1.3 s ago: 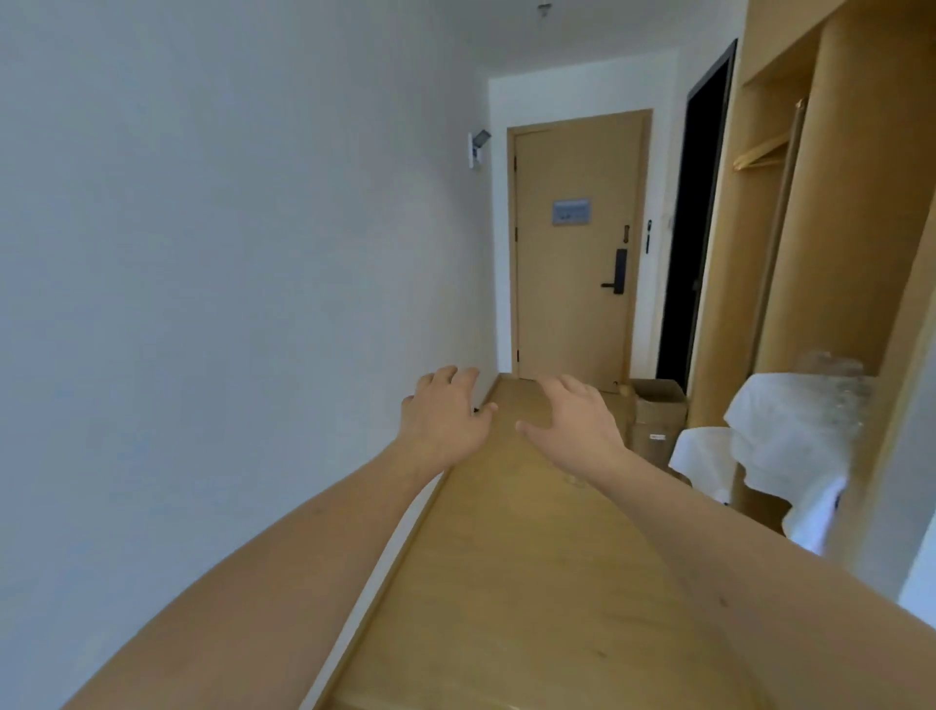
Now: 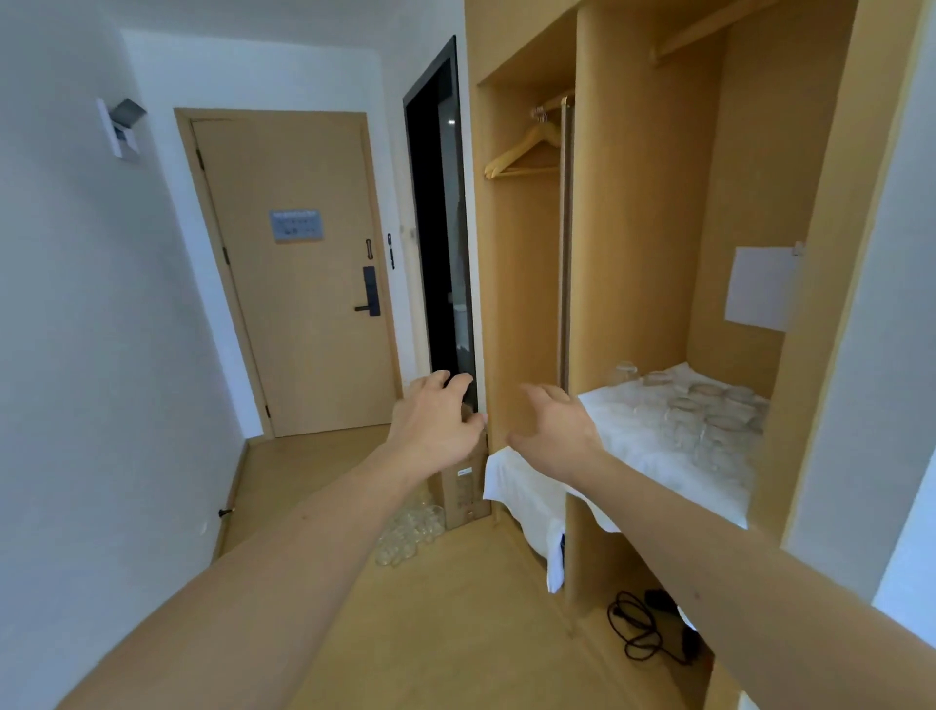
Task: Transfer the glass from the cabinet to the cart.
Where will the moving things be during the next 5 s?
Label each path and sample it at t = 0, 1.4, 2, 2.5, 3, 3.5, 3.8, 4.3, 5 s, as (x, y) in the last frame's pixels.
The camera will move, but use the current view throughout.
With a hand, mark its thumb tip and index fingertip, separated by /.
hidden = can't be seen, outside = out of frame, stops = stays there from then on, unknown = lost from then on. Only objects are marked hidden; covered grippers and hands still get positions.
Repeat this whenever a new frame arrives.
dimpled glass mug with handle: hidden (707, 404) (707, 404) (707, 404) (707, 404) (717, 405) (719, 368) (688, 307) (633, 292)
tall clear drinking glass: hidden (743, 409) (743, 409) (743, 409) (743, 409) (746, 405) (760, 380) (748, 333) (683, 315)
left hand: (482, 407)/(465, 371) (610, 353)/(608, 335) (656, 357)/(660, 342) (676, 365)/(688, 352) (686, 390)/(718, 382) (692, 406)/(726, 398) (700, 372)/(728, 353) (690, 296)/(681, 301) (627, 288)/(640, 294)
right hand: (508, 432)/(525, 394) (615, 370)/(635, 349) (666, 369)/(695, 356) (693, 382)/(727, 374) (716, 408)/(738, 385) (725, 411)/(741, 390) (733, 385)/(771, 362) (720, 325)/(763, 345) (641, 307)/(690, 326)

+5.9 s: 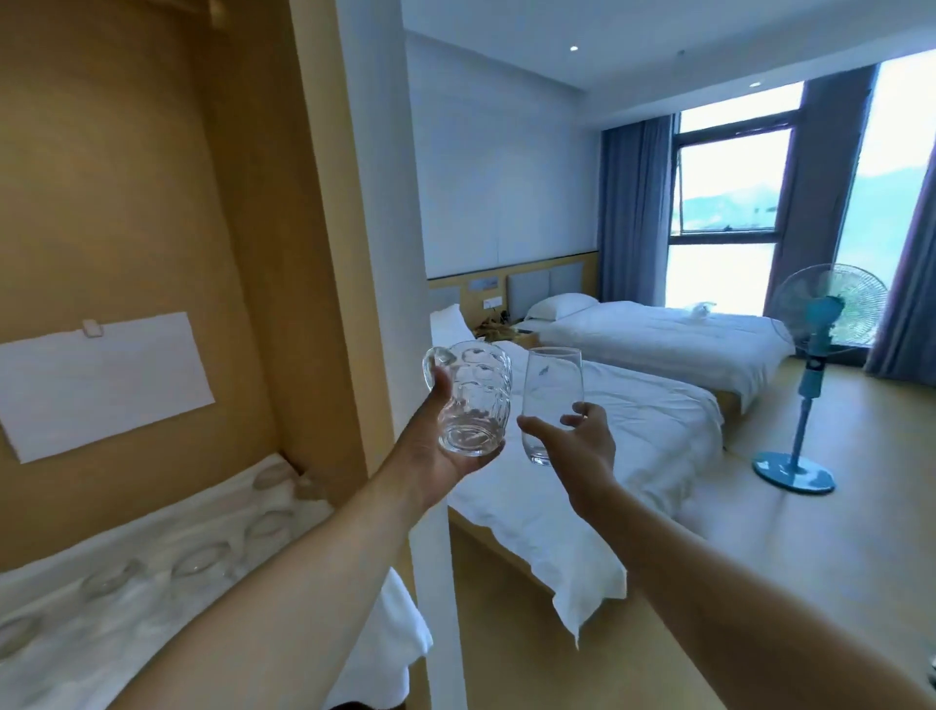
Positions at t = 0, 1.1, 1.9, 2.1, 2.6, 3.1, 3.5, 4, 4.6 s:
dimpled glass mug with handle: (472, 398) (769, 383) (861, 371) (884, 380) outside outside outside outside outside
tall clear drinking glass: (551, 405) (853, 413) outside outside outside outside outside outside outside
left hand: (455, 364)/(482, 391) (787, 355)/(797, 378) (878, 354)/(882, 372) (911, 367)/(902, 375) outside outside outside outside outside
right hand: (521, 413)/(572, 403) (815, 412)/(871, 417) (907, 397)/outside (935, 405)/outside outside outside outside outside outside

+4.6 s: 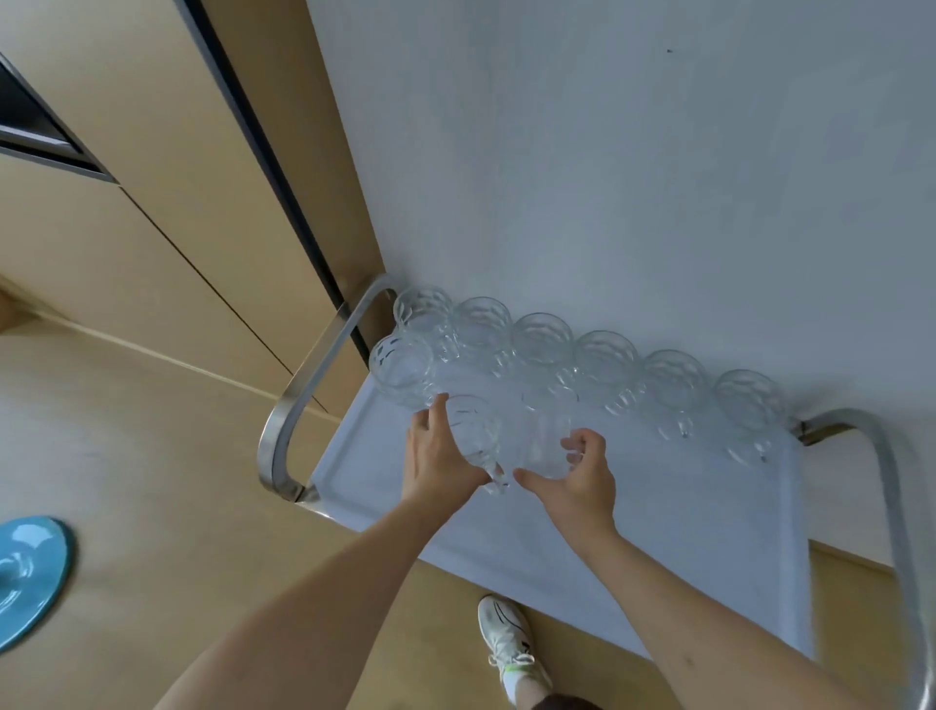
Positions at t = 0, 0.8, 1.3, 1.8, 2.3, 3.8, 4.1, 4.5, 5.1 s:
dimpled glass mug with handle: (472, 438) (476, 439) (484, 403) (481, 388) (475, 380) stops
tall clear drinking glass: (548, 436) (550, 438) (561, 425) (557, 405) (537, 427) (520, 644) (539, 604) (559, 577) (581, 541)
left hand: (500, 478)/(455, 396) (466, 467)/(465, 383) (478, 425)/(484, 366) (473, 406)/(478, 360) (461, 426)/(462, 367) (480, 642)/(478, 593) (498, 593)/(492, 558) (514, 565)/(509, 535) (540, 530)/(533, 507)
right hand: (513, 472)/(564, 438) (512, 476)/(558, 442) (525, 467)/(570, 435) (521, 444)/(565, 414) (490, 458)/(550, 431) (482, 659)/(534, 636) (506, 613)/(552, 598) (526, 581)/(573, 570) (546, 549)/(594, 536)

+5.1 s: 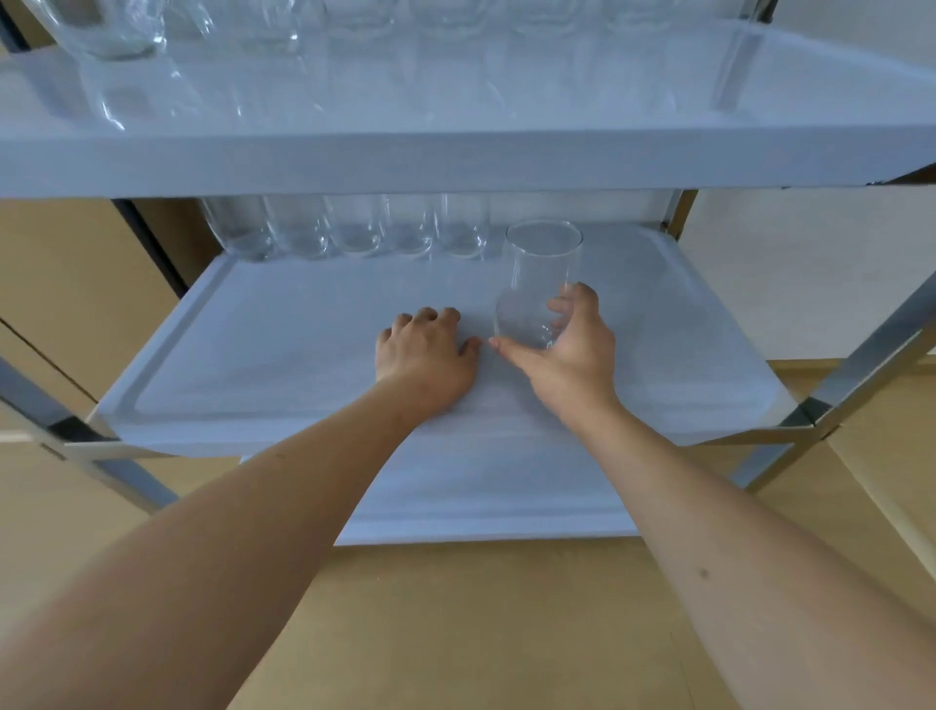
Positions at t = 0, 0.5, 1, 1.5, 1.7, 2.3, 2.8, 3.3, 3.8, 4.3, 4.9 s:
tall clear drinking glass: (537, 283) (534, 238) (523, 203) (522, 198) (525, 198) hidden hidden hidden hidden hidden hidden
left hand: (470, 335)/(450, 322) (476, 302)/(457, 303) (474, 300)/(454, 305) (473, 299)/(455, 305) (474, 298)/(457, 302) (486, 312)/(462, 291) (530, 393)/(484, 347) unknown
right hand: (488, 338)/(554, 290) (490, 280)/(549, 247) (484, 238)/(536, 214) (484, 229)/(542, 202) (485, 230)/(544, 210) (507, 317)/(551, 276) (589, 418)/(633, 347) unknown

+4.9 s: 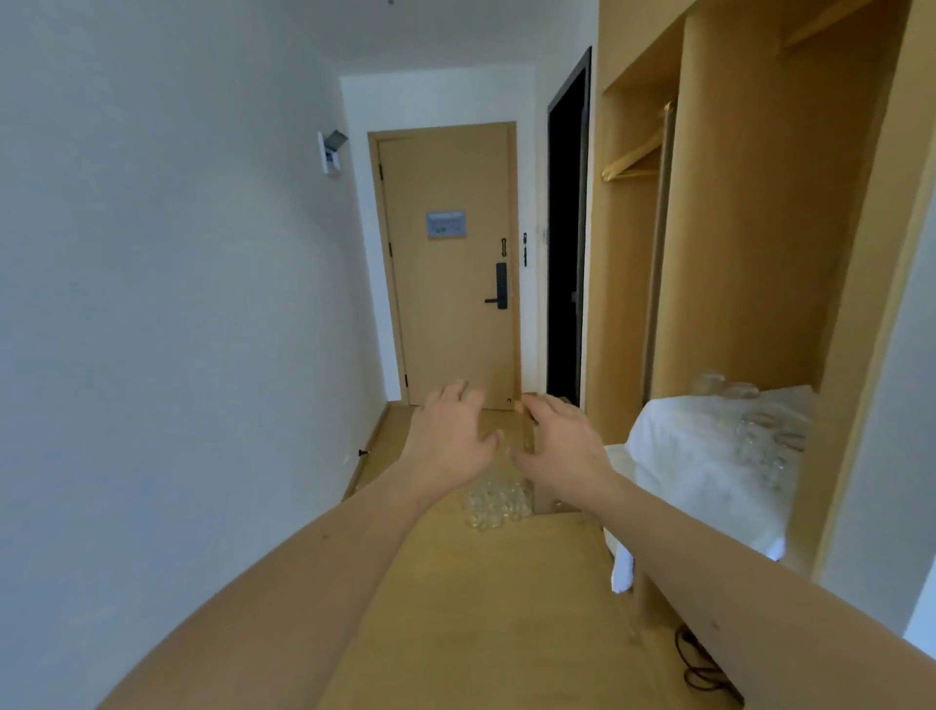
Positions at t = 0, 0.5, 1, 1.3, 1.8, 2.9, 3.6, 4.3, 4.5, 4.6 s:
tall clear drinking glass: hidden hidden (861, 447) (861, 447) (861, 447) (861, 447) (850, 438) (783, 352) (773, 351) (771, 351)
left hand: (498, 431)/(479, 388) (513, 370)/(509, 338) (539, 367)/(546, 341) (573, 371)/(582, 349) (654, 364)/(669, 343) (785, 390)/(815, 375) (790, 402)/(820, 389) (711, 380)/(747, 361) (696, 394)/(733, 381) (696, 394)/(723, 385)
right hand: (509, 449)/(524, 399) (530, 394)/(550, 364) (554, 389)/(586, 363) (593, 397)/(629, 374) (667, 388)/(703, 371) (807, 410)/(860, 406) (832, 437)/(868, 424) (763, 361)/(813, 346) (754, 364)/(798, 349) (753, 364)/(797, 349)

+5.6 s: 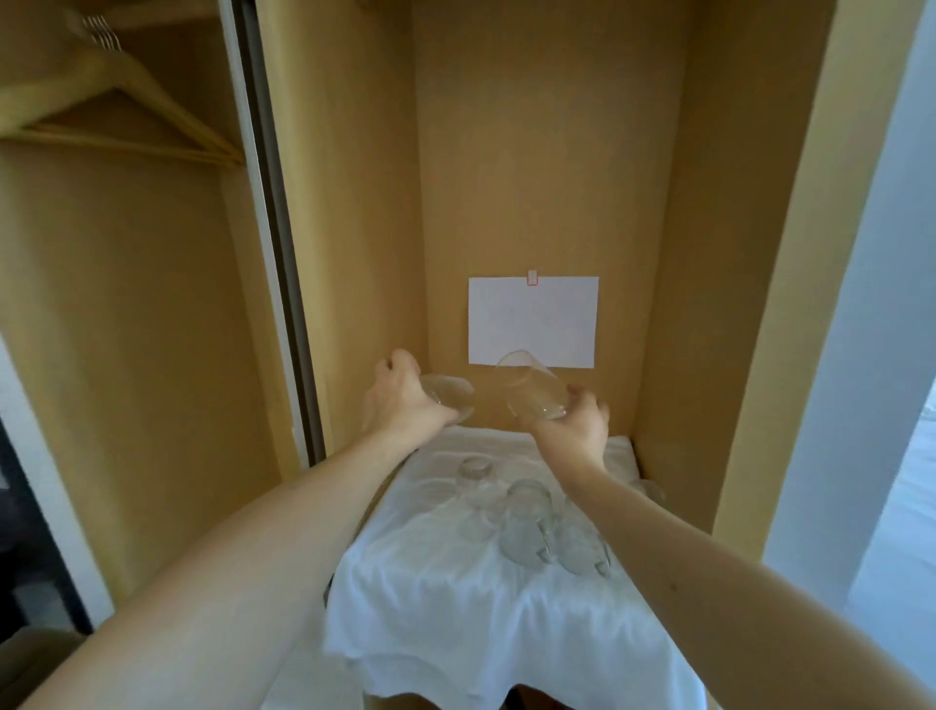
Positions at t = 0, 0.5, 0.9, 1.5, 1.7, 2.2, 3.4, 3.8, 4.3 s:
tall clear drinking glass: (532, 389) (561, 383) (622, 417) outside hidden hidden hidden hidden hidden
tall clear drinking glass: (437, 397) (466, 353) (506, 376) (929, 660) outside hidden hidden hidden hidden
left hand: (467, 414)/(418, 374) (489, 378)/(424, 345) (528, 419)/(480, 367) outside/(901, 588) outside unknown
right hand: (518, 409)/(567, 384) (534, 410)/(599, 387) (558, 446)/(656, 414) outside unknown

